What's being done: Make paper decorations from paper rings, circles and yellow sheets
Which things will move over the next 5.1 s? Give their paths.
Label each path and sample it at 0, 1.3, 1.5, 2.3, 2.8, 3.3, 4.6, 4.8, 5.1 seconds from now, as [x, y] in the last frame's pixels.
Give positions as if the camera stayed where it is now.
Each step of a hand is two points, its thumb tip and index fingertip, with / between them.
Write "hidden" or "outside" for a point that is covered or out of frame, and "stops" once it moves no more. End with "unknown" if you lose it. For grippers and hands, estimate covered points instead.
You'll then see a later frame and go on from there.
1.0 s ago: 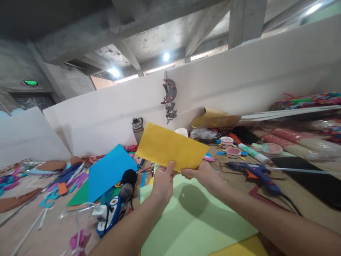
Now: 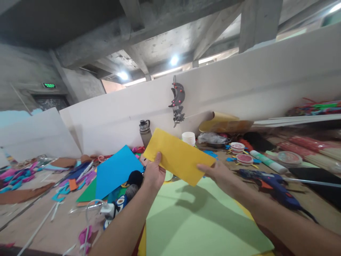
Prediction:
small stacked yellow paper sheets: [179, 156] [192, 181] [194, 192] [218, 203] [203, 200] [199, 204] [202, 214] [205, 222] [214, 228]
left hand: [159, 152]/[154, 145] [179, 160]/[183, 162] [182, 161]/[184, 161] [205, 190]/[206, 182] [187, 170]/[190, 170] [189, 174]/[189, 171] [182, 191]/[180, 190] [182, 195]/[180, 193] [188, 198]/[188, 195]
right hand: [196, 165]/[192, 160] [198, 159]/[199, 165] [195, 163]/[194, 164] [201, 164]/[204, 164] [195, 175]/[193, 172] [192, 181]/[188, 175] [196, 193]/[198, 194] [197, 174]/[207, 179] [196, 189]/[196, 184]

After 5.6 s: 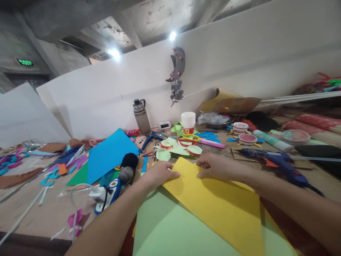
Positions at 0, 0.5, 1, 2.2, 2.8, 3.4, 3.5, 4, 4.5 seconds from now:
small stacked yellow paper sheets: [216, 201] [213, 200] [214, 200] [198, 182] [178, 134] [179, 140] [179, 140] [180, 151] [180, 169]
left hand: [181, 176]/[179, 175] [176, 175]/[170, 174] [175, 177]/[170, 179] unknown
right hand: [198, 175]/[201, 173] [198, 172]/[198, 169] [199, 172]/[200, 169] [207, 173]/[207, 169] [206, 134]/[200, 135] [201, 142]/[204, 143] [201, 141]/[203, 142] [201, 144]/[201, 147] [196, 162]/[202, 164]

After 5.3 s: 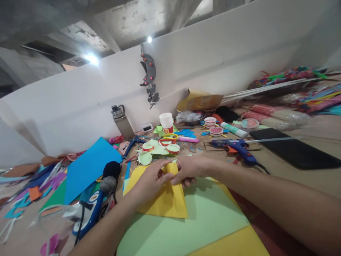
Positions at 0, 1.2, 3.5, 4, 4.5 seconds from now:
blue hot glue gun: [234, 147] [234, 147] hidden hidden [174, 162]
left hand: [171, 172]/[173, 161] [166, 169]/[164, 168] [157, 186]/[160, 183] [158, 185]/[161, 185] [158, 188]/[162, 187]
right hand: [169, 184]/[180, 185] [172, 160]/[176, 168] unknown

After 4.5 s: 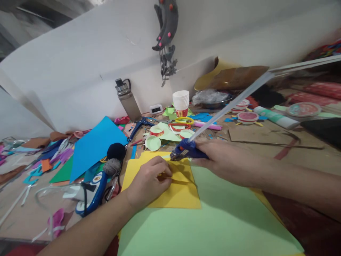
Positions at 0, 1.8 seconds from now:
blue hot glue gun: [189, 150] [194, 145]
right hand: [190, 157]/[192, 156] [201, 152]/[208, 155]

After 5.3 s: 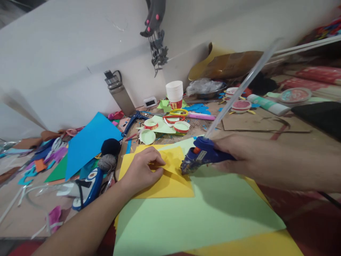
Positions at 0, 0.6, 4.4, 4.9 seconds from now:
blue hot glue gun: [204, 154] [209, 150] hidden [210, 122]
left hand: [158, 167]/[162, 167] [159, 168]/[162, 168] [165, 163]/[158, 156] [178, 180]/[182, 159]

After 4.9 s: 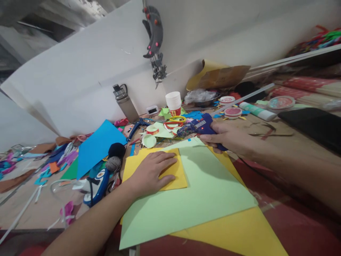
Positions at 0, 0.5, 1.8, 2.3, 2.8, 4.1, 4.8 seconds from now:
small stacked yellow paper sheets: [155, 171] [157, 173] [155, 174] [153, 176] [155, 179] [155, 174] [165, 185]
blue hot glue gun: [202, 127] [202, 128] [200, 128] [200, 130] [200, 132] [204, 123] [218, 111]
left hand: [175, 177]/[179, 160] [176, 185]/[182, 170] [184, 198]/[185, 160] [185, 185]/[184, 159] [167, 188]/[161, 159] [131, 149]/[131, 141] [195, 159]/[215, 157]
right hand: [196, 136]/[207, 136] [195, 137]/[201, 138] [194, 138]/[201, 138] unknown

